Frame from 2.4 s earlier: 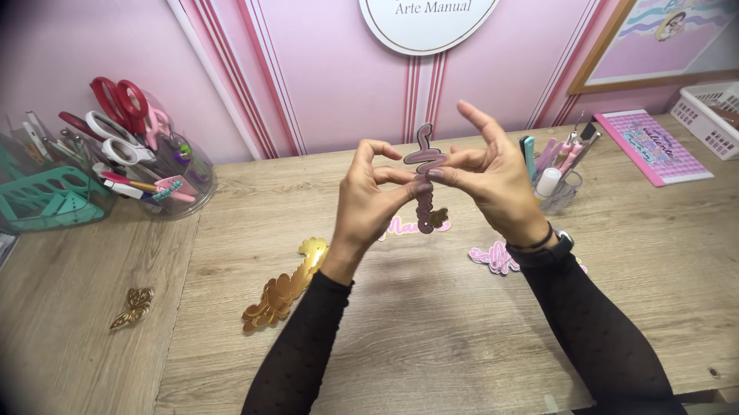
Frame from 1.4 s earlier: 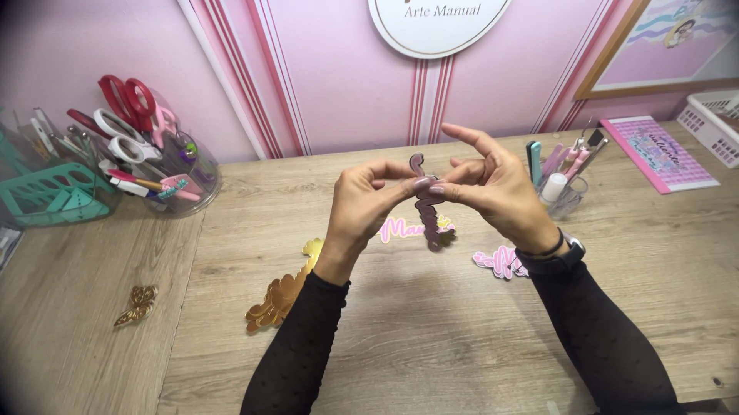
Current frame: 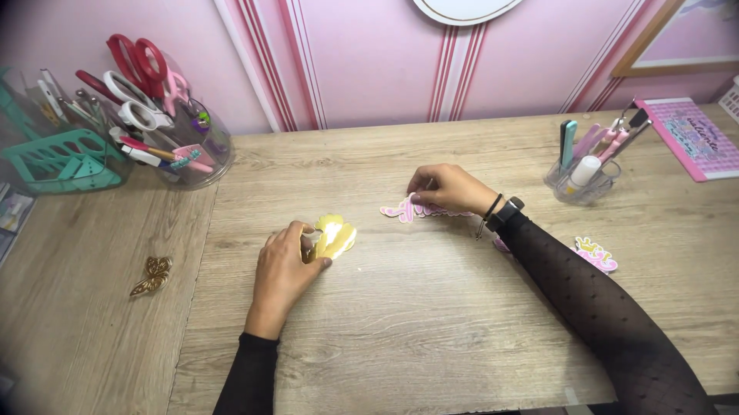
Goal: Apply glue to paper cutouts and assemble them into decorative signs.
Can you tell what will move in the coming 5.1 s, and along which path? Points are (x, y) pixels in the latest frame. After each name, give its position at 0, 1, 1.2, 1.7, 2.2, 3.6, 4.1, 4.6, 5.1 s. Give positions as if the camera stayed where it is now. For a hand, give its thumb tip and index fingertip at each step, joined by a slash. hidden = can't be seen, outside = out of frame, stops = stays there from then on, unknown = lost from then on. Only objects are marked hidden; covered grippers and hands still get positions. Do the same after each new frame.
gold foil backing cutout: (316, 244) (322, 238) (373, 254) (439, 285) (443, 286) (436, 291) stops
pink and white Mama paper cutout: (554, 252) (554, 252) (554, 252) (554, 252) (557, 241) (487, 243) (445, 228) (415, 218) (413, 214)
white glue bottle with yellow tip: (582, 174) (582, 174) (582, 174) (582, 174) (582, 174) hidden (606, 160) (523, 225) (499, 248)
left hand: (327, 265)/(313, 235) (320, 256)/(318, 232) (370, 275)/(372, 246) (429, 299)/(440, 277) (433, 295)/(440, 271) (462, 258)/(464, 240) (428, 238)/(425, 214) (398, 222)/(397, 201) (396, 223)/(393, 201)
right hand: (411, 203)/(411, 194) (469, 225)/(466, 178) (467, 222)/(462, 179) (489, 205)/(486, 167) (536, 246)/(536, 227) (543, 160)/(560, 155) (591, 151)/(614, 155) (523, 235)/(519, 205) (495, 246)/(496, 239)

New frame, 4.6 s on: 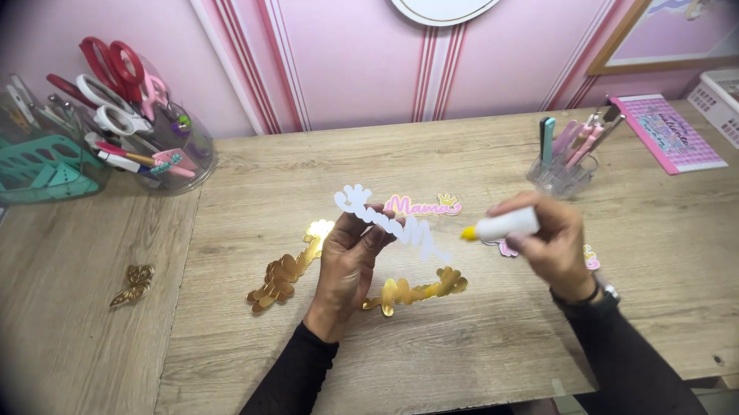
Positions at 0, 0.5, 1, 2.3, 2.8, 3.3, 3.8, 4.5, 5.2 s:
pink and white Mama paper cutout: (393, 226) (390, 224) (389, 223) (397, 227) (400, 232) (401, 233) (404, 235) (412, 238) (414, 240)
white glue bottle with yellow tip: (503, 225) (480, 249) (479, 250) (464, 263) (473, 245) (474, 240) (464, 252) (462, 247) (453, 252)
left hand: (381, 225)/(380, 204) (379, 226)/(376, 204) (382, 225)/(377, 203) (393, 231)/(391, 209) (397, 236)/(396, 213) (401, 238)/(401, 215) (404, 240)/(403, 217) (415, 247)/(412, 224) (420, 249)/(416, 229)
right hand: (504, 235)/(499, 205) (477, 247)/(478, 239) (473, 248)/(474, 242) (459, 262)/(460, 252) (467, 246)/(469, 237) (473, 239)/(475, 230) (460, 252)/(463, 243) (458, 248)/(460, 238) (447, 252)/(450, 241)

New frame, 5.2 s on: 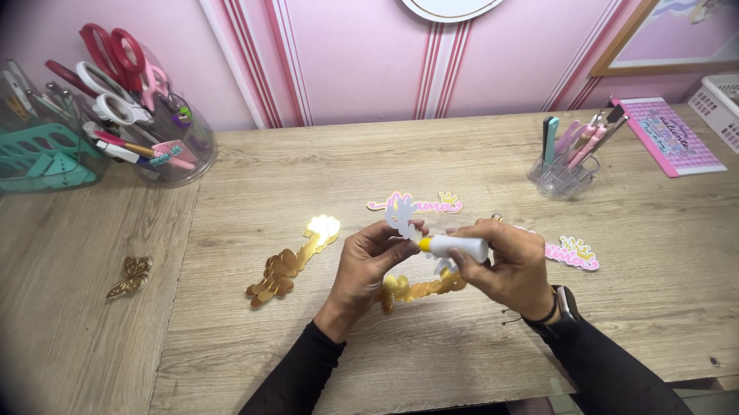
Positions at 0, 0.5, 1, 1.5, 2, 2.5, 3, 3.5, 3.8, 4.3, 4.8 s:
pink and white Mama paper cutout: (416, 235) (421, 238) (422, 240) (420, 243) (420, 244) (421, 245) (423, 245) (416, 240) (413, 238) (417, 238) (423, 250)
white glue bottle with yellow tip: (455, 247) (452, 235) (450, 222) (449, 212) (442, 207) (429, 222) (449, 226) (570, 182) (596, 153) (576, 164) (562, 174)
left hand: (420, 245)/(416, 224) (420, 247)/(416, 229) (424, 250)/(421, 228) (425, 251)/(422, 228) (424, 252)/(422, 230) (423, 252)/(418, 234) (421, 247)/(417, 233) (414, 249)/(413, 221) (412, 248)/(410, 221) (413, 244)/(414, 225) (422, 251)/(432, 239)
right hand: (449, 247)/(452, 236) (448, 237)/(449, 226) (447, 225)/(449, 213) (444, 213)/(449, 203) (438, 208)/(444, 197) (416, 224)/(419, 213) (435, 223)/(438, 214) (571, 184)/(580, 168) (589, 149)/(600, 153) (565, 161)/(584, 167) (466, 263)/(474, 236)

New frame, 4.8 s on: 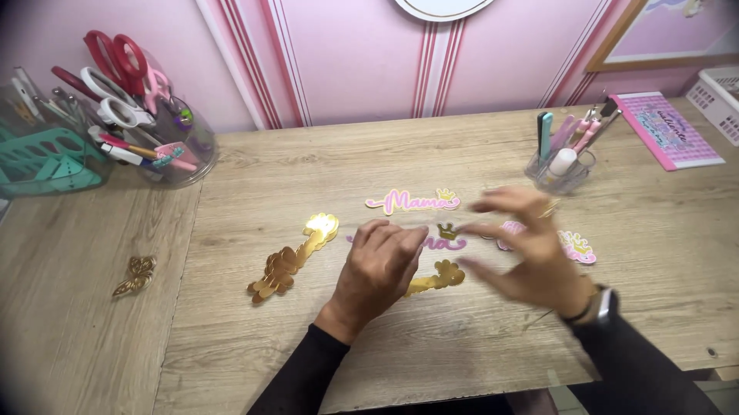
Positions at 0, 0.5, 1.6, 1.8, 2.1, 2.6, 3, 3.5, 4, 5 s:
gold foil backing cutout: (421, 282) (421, 282) (424, 298) (422, 294) (422, 294) (420, 302) stops
pink and white Mama paper cutout: (418, 241) (427, 245) (444, 306) (448, 313) (439, 311) (431, 308) (430, 308) (428, 307) (423, 309) (420, 309)
left hand: (417, 242)/(426, 229) (420, 247)/(434, 235) (418, 367)/(390, 317) (415, 362)/(390, 318) (413, 356)/(389, 317) (414, 352)/(388, 318) (413, 353)/(388, 318) (411, 347)/(390, 312) (413, 350)/(393, 309) (415, 354)/(395, 312)
right hand: (460, 252)/(468, 225) (426, 252)/(432, 240) (461, 297)/(458, 284) (462, 303)/(458, 289) (452, 301)/(446, 284) (446, 301)/(440, 282) (446, 302)/(440, 282) (442, 300)/(437, 284) (437, 297)/(434, 284) (468, 291)/(454, 275)

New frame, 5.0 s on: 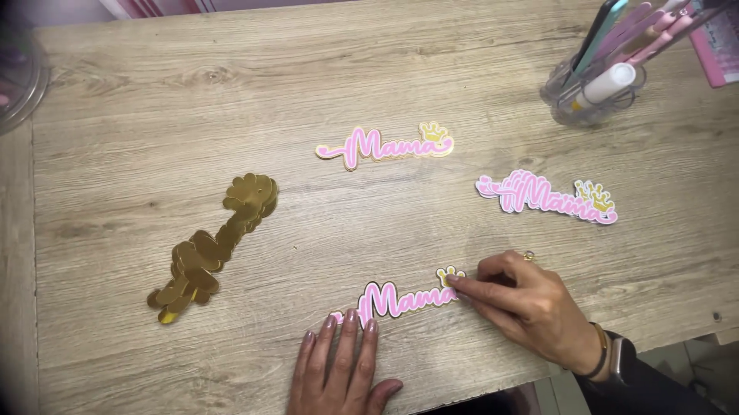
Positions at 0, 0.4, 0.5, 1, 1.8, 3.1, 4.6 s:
left hand: (402, 386)/(373, 326) (402, 387)/(372, 326) (402, 387)/(372, 326) (480, 396)/(439, 322) (486, 386)/(448, 315) (483, 391)/(448, 319) (241, 333)/(219, 268)
right hand: (470, 297)/(454, 280) (469, 298)/(452, 281) (468, 299)/(452, 281) (493, 336)/(489, 297) (472, 362)/(470, 319) (478, 380)/(447, 295) outside/(368, 347)

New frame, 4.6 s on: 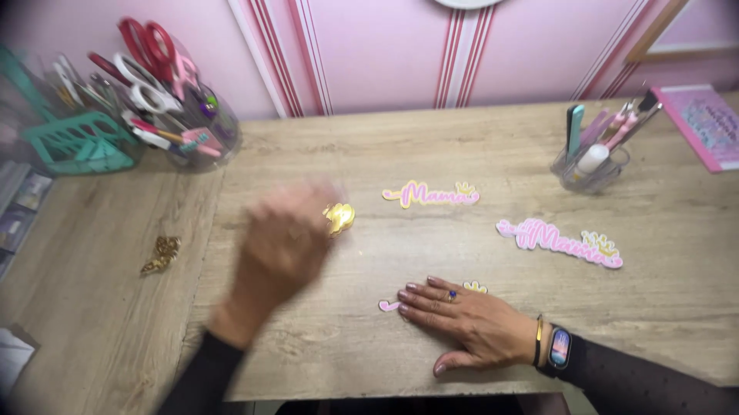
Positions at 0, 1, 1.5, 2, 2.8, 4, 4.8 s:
left hand: (338, 235)/(339, 192) (367, 117)/(364, 126) (411, 351)/(390, 322) (418, 407)/(404, 322) (414, 408)/(400, 322) (463, 372)/(440, 309) (467, 360)/(453, 304)
right hand: (435, 373)/(400, 310) (430, 372)/(398, 308) (432, 383)/(398, 315) (433, 384)/(400, 312) (433, 378)/(401, 311) (473, 378)/(458, 298) (478, 359)/(454, 292)

